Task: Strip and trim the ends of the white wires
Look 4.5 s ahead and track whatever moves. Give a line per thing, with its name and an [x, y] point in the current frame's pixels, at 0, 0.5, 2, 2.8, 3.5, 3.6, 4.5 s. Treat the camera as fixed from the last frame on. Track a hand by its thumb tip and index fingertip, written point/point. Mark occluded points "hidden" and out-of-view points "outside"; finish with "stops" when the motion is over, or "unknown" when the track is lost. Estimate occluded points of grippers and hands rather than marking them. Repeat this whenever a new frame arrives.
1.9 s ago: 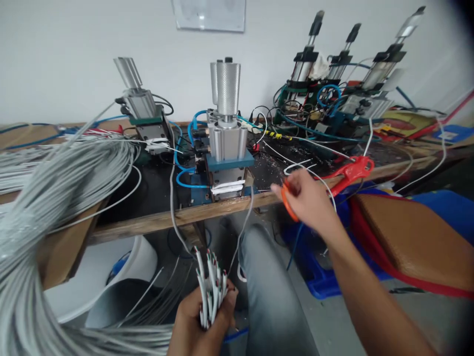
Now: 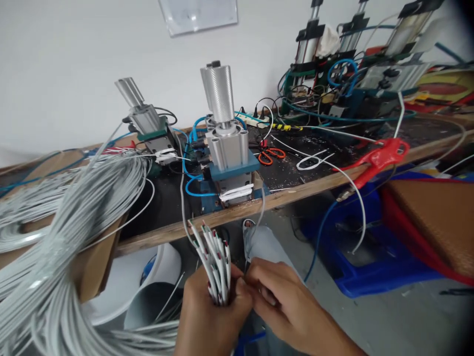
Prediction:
bundle of white wires: [217, 272] [210, 272] [216, 266] [179, 210] [179, 206] [179, 206] [171, 204]
left hand: [242, 281]/[242, 286] [239, 262]/[240, 266] [244, 258]/[239, 268] [213, 199]/[204, 204] [204, 194]/[202, 197] [207, 194]/[205, 196] [213, 192]/[202, 197]
right hand: [243, 291]/[254, 305] [242, 266]/[242, 288] [241, 269]/[242, 292] [244, 211]/[230, 206] [241, 204]/[227, 200] [241, 205]/[226, 201] [243, 206]/[227, 197]

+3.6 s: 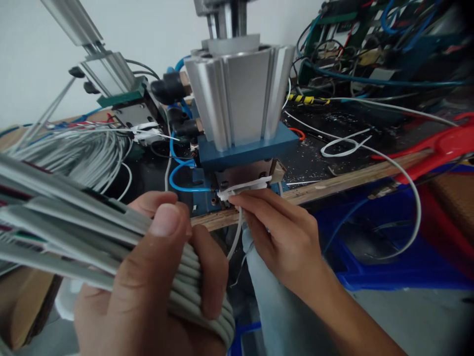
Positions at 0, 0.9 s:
left hand: [186, 204]/[182, 205] [201, 197]/[178, 204]

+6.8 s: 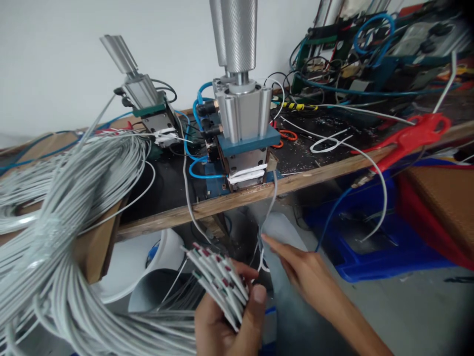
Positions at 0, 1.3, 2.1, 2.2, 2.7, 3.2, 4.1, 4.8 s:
bundle of white wires: hidden [220, 264] [228, 281] [232, 280] [223, 285] [215, 333] [212, 263] [174, 202]
right hand: [285, 259]/[267, 241] [260, 263]/[254, 289] [262, 295]/[283, 322] [265, 302]/[288, 327] [268, 289]/[272, 331] [266, 330]/outside [284, 312]/[254, 331] [251, 191]/[237, 184]

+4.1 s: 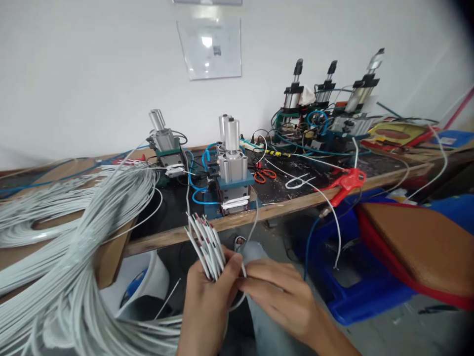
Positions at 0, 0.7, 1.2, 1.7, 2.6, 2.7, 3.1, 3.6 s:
bundle of white wires: [210, 255] [193, 214] [192, 218] [192, 218] [198, 233] [205, 240] [211, 270] [226, 266]
left hand: [240, 249]/[237, 266] [218, 205]/[215, 212] [214, 206]/[217, 212] [216, 206]/[216, 213] [222, 224]/[222, 229] [231, 232]/[228, 235] [246, 257]/[239, 258] [251, 267]/[243, 266]
right hand: [251, 286]/[232, 288] [238, 214]/[229, 209] [237, 212]/[228, 208] [236, 213]/[229, 207] [239, 232]/[230, 224] [241, 246]/[230, 237] [249, 284]/[230, 272] [269, 273]/[256, 263]

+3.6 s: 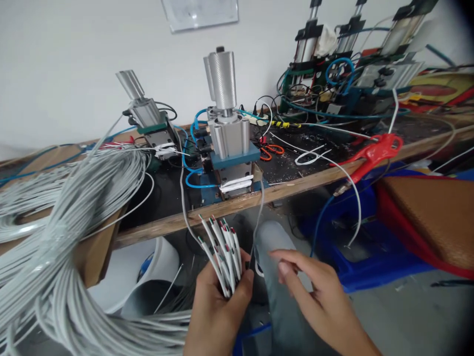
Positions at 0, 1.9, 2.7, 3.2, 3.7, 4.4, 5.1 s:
bundle of white wires: [226, 262] hidden hidden [195, 281] [191, 304] [179, 324] [199, 335]
right hand: [279, 265]/[263, 254] [197, 286]/[196, 286] [200, 286]/[196, 293] [229, 304]/[227, 335] [243, 295]/[236, 315] [241, 334]/[236, 348] [243, 340]/outside

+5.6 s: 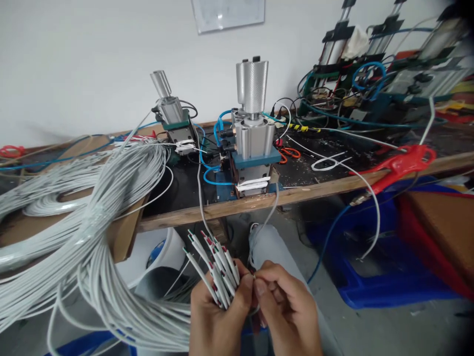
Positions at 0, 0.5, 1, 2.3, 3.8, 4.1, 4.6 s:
bundle of white wires: [221, 277] hidden hidden [228, 294] [200, 191] [201, 183] [201, 184]
right hand: [256, 278]/[247, 299] [252, 260]/[245, 278] [253, 264]/[250, 274] [258, 294]/[248, 306] [256, 202]/[244, 193] [254, 198]/[243, 189] [254, 195]/[243, 188]

